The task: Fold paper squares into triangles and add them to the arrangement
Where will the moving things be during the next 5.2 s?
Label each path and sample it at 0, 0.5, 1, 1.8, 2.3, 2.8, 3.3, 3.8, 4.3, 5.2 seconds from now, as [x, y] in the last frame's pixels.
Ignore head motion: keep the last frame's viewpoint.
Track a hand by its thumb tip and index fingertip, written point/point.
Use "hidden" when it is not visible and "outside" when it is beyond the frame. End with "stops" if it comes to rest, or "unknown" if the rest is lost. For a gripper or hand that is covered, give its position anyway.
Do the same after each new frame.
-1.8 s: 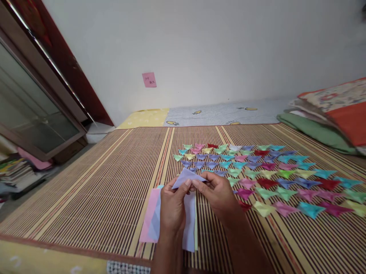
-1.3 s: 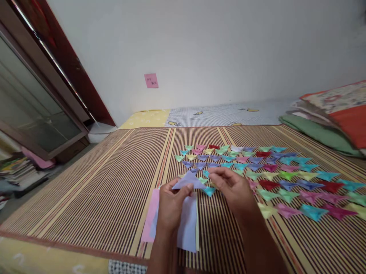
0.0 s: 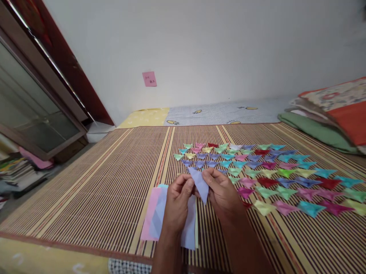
lavender folded paper: [200, 184] [199, 183] [189, 178] [197, 179] [196, 182] [196, 181] [192, 182] [195, 185] [203, 196] [184, 182]
left hand: [193, 178]/[197, 183] [197, 178]/[199, 178] [191, 177]/[195, 182] [192, 181]/[195, 169] [192, 181]/[196, 175] [199, 182]/[192, 180] [200, 181]/[193, 175] [199, 184]/[199, 192] [204, 188]/[202, 203] [180, 175]/[177, 181]
right hand: [201, 171]/[203, 178] [202, 170]/[204, 177] [198, 174]/[198, 177] [203, 177]/[198, 172] [201, 179]/[196, 174] [203, 174]/[199, 177] [199, 175]/[196, 179] [196, 176]/[192, 183] [196, 180]/[193, 187] [188, 188]/[191, 195]

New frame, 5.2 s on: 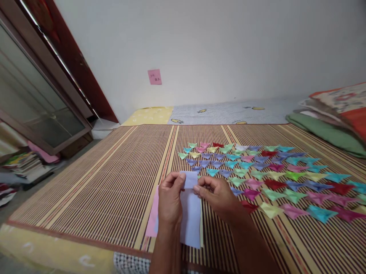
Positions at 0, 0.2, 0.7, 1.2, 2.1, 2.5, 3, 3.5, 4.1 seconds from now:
lavender folded paper: [190, 180] [187, 179] [188, 178] [185, 178] [199, 178] [195, 184] stops
left hand: [186, 173]/[183, 180] [183, 172]/[179, 177] [183, 172]/[180, 175] [181, 172]/[178, 177] [195, 178]/[200, 178] [188, 180]/[193, 174] [198, 188]/[197, 178] [197, 181]/[199, 178] [196, 178]/[193, 181]
right hand: [194, 187]/[197, 194] [197, 180]/[196, 193] [195, 181]/[195, 191] [195, 182]/[196, 189] [197, 178]/[200, 183] [202, 186]/[195, 177] [201, 187]/[194, 183] [196, 180]/[196, 185] [196, 179]/[199, 186]

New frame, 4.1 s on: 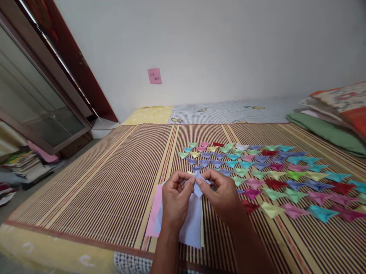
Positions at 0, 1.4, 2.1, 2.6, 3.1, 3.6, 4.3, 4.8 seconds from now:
lavender folded paper: [198, 183] [201, 191] [195, 185] [194, 185] [200, 186] [199, 184] [195, 173] [190, 174]
left hand: [196, 178]/[193, 181] [204, 184]/[201, 191] [193, 177]/[193, 182] [191, 176]/[191, 187] [201, 182]/[195, 185] [204, 183]/[197, 184] [198, 179]/[196, 177] [191, 174]/[191, 176]
right hand: [197, 179]/[199, 185] [201, 179]/[200, 183] [199, 179]/[201, 187] [197, 181]/[200, 190] [201, 173]/[203, 180] [201, 173]/[202, 180] [200, 175]/[201, 178] [199, 179]/[195, 172]

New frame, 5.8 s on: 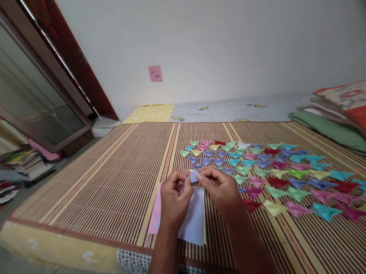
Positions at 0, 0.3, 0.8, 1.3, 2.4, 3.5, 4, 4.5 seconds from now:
left hand: [191, 178]/[190, 185] [191, 180]/[192, 188] [195, 173]/[194, 177] [198, 175]/[195, 179] [193, 173]/[187, 176] [192, 173]/[184, 175] [200, 177]/[193, 174] [200, 175]/[201, 181]
right hand: [198, 175]/[197, 180] [199, 176]/[199, 181] [203, 172]/[203, 179] [202, 171]/[205, 178] [203, 175]/[205, 177] [205, 174]/[206, 182] [202, 173]/[202, 180] [205, 170]/[205, 176]

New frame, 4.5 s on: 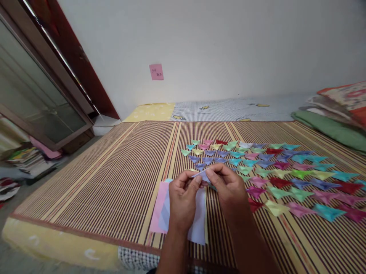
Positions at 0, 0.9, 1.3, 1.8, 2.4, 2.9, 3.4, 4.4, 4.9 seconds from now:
lavender folded paper: [202, 177] [200, 178] [203, 184] [200, 176] [199, 178] [201, 173] [198, 174] stops
left hand: [202, 175]/[203, 181] [199, 175]/[198, 180] [204, 181]/[199, 186] [195, 173]/[193, 182] [198, 173]/[196, 178] [199, 172]/[196, 174] [199, 179]/[195, 173] [199, 175]/[198, 171] [197, 174]/[200, 173]
right hand: [207, 169]/[208, 176] [202, 178]/[207, 188] [206, 175]/[210, 184] [198, 181]/[207, 190] [203, 178]/[204, 181] [205, 174]/[205, 179] [206, 176]/[199, 173] [203, 175]/[202, 175] [202, 173]/[202, 179]

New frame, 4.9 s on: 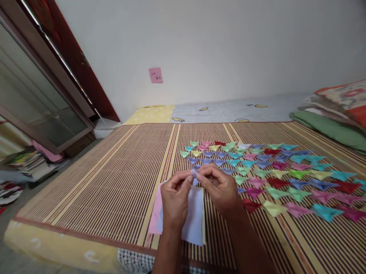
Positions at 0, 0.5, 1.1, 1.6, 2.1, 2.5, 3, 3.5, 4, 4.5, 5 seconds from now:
left hand: [194, 175]/[196, 174] [194, 174]/[193, 173] [193, 174]/[191, 176] [191, 174]/[187, 175] [192, 174]/[185, 175] [191, 174]/[187, 175] [194, 174]/[188, 175] [198, 176]/[191, 172] [194, 176]/[190, 179] [192, 176]/[189, 181] [203, 183]/[195, 185]

